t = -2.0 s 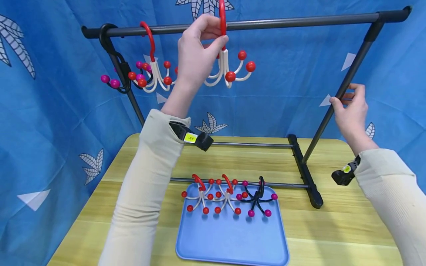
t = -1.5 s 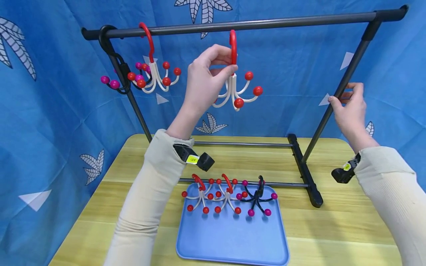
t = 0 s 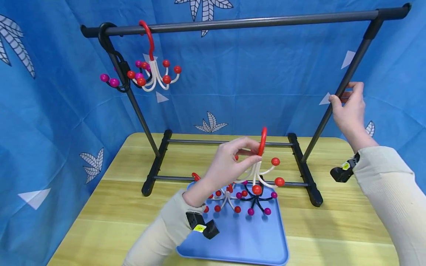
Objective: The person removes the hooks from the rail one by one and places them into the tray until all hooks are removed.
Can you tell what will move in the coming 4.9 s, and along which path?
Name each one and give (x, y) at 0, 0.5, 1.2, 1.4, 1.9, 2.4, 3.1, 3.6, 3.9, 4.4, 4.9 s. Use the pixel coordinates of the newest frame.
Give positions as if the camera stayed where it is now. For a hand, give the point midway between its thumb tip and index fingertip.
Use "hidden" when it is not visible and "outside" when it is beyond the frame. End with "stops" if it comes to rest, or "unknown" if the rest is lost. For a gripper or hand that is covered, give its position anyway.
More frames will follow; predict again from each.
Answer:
white multi-prong hook with red top and red balls: (257, 166) (266, 194) (267, 215) (266, 217) (263, 222) stops
left hand: (263, 154) (273, 183) (274, 208) (272, 211) (269, 216) (264, 221) (252, 196) (223, 151) (204, 128) (176, 95) (156, 53)

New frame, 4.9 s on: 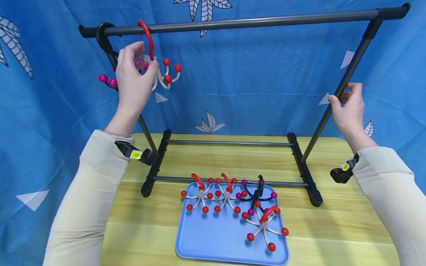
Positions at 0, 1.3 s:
white multi-prong hook with red top and red balls: (154, 65) (167, 64)
left hand: (154, 53) (162, 34)

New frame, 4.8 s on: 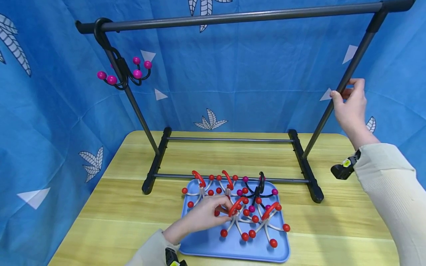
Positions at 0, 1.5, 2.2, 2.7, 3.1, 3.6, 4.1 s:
black multi-prong hook with pink balls: (121, 64) (121, 64) (121, 64) (122, 64) (126, 61) (133, 56) (142, 75)
left hand: (233, 216) (123, 69) (101, 33) (106, 32) (108, 26) (115, 19) (124, 38)

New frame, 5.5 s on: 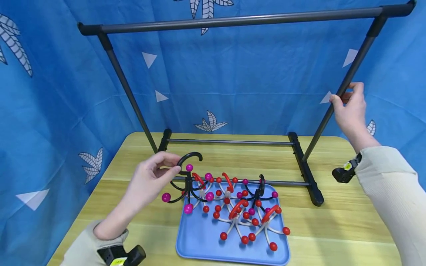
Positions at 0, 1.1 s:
black multi-prong hook with pink balls: (188, 183) (205, 222)
left hand: (182, 164) (202, 209)

